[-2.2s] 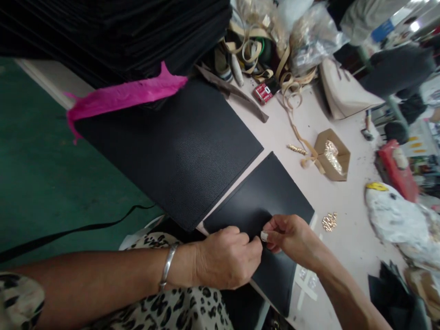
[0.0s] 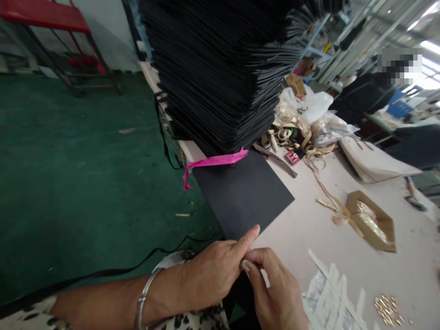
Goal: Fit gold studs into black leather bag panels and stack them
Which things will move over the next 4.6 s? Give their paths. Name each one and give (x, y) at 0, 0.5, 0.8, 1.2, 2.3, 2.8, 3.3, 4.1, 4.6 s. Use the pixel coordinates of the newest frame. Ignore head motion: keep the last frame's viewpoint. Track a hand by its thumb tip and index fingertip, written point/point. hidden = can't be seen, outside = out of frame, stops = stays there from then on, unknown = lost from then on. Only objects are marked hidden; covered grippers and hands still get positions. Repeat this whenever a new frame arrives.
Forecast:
black leather panel: (242, 194) (243, 202) (251, 231) (255, 235) outside (306, 289) (301, 287) (307, 289) (306, 282)
gold stud: hidden hidden hidden (254, 228) hidden hidden hidden (292, 288) (295, 294)
left hand: (242, 262)/(258, 230) (218, 225)/(213, 223) (227, 239)/(225, 241) (238, 233)/(237, 233) (285, 299)/(355, 288) (264, 301)/(299, 297) (261, 302)/(299, 297) outside/(299, 305) outside/(293, 308)
right hand: (254, 266)/(246, 266) (256, 198)/(251, 197) (266, 244)/(260, 242) (255, 229)/(254, 228) unknown

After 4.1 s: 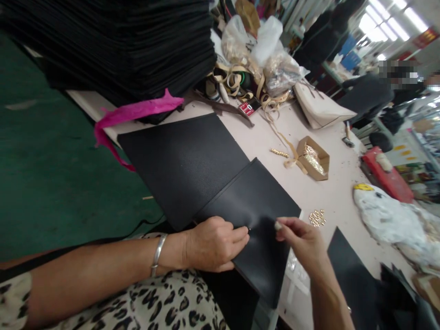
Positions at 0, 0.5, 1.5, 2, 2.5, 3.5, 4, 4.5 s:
black leather panel: (253, 225) (252, 219) (254, 218) (318, 263) (340, 275) stops
gold stud: (250, 228) (252, 231) (250, 228) (304, 261) hidden hidden (353, 302) (353, 302)
left hand: (233, 264)/(247, 239) (236, 265)/(242, 242) (235, 249)/(241, 246) (223, 254)/(241, 238) (215, 249)/(227, 206) (198, 229)/(216, 196) unknown
right hand: (279, 223)/(277, 222) (250, 231)/(249, 234) (283, 231)/(288, 223) (385, 314)/(380, 281) (304, 273)/(306, 257) (205, 231)/(198, 227) unknown

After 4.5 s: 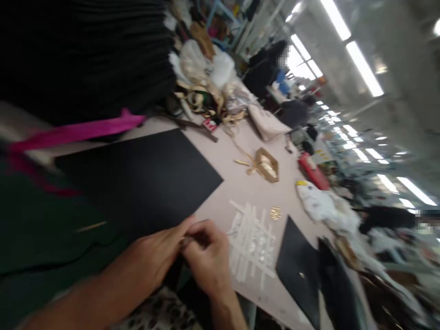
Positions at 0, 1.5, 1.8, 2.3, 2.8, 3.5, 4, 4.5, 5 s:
black leather panel: (144, 182) (144, 182) (144, 182) (144, 182) (133, 221) (146, 214) (147, 212) (165, 213) (192, 217)
gold stud: hidden hidden hidden (170, 231) (166, 208) (154, 216) (156, 217) hidden hidden
left hand: (175, 247)/(198, 228) (165, 272)/(168, 271) (161, 272)/(165, 272) (98, 233)/(94, 244) (107, 261)/(110, 261) (127, 224)/(137, 227) (127, 218)/(120, 242) (154, 239)/(164, 227) unknown
right hand: (184, 245)/(179, 241) (169, 275)/(148, 273) (164, 276)/(144, 279) (163, 237)/(167, 229) (161, 202)/(166, 205) (152, 216)/(159, 214) (151, 219)/(159, 219) (166, 214)/(182, 210) unknown

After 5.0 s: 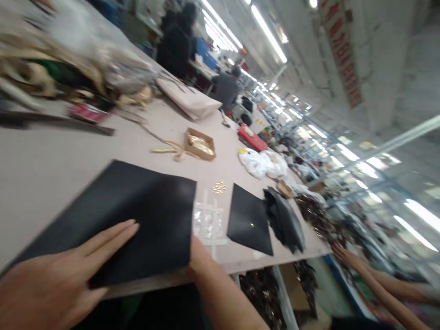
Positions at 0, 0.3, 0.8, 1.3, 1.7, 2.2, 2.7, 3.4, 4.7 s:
black leather panel: (60, 249) (98, 239) (137, 228) (140, 222) (123, 233) (115, 232) (110, 230) (109, 228) (107, 224)

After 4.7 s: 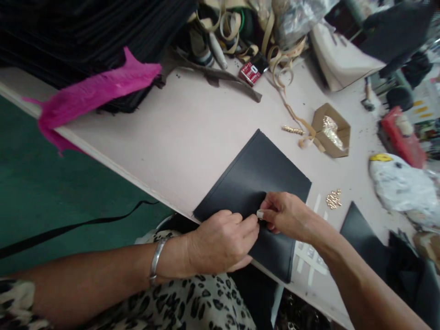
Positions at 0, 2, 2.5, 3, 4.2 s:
black leather panel: (258, 200) (438, 269) hidden hidden hidden
left hand: (251, 259)/(257, 228) (227, 260)/(242, 202) unknown
right hand: (262, 213)/(263, 216) (230, 263)/(217, 262) unknown

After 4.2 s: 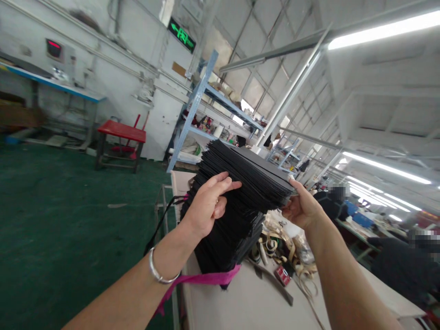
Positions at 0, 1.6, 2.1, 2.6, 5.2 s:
bundle of black leather panels: (253, 176) (296, 212) outside outside outside
left hand: (229, 180)/(230, 176) (227, 184)/(245, 206) (282, 312)/(290, 316) outside unknown

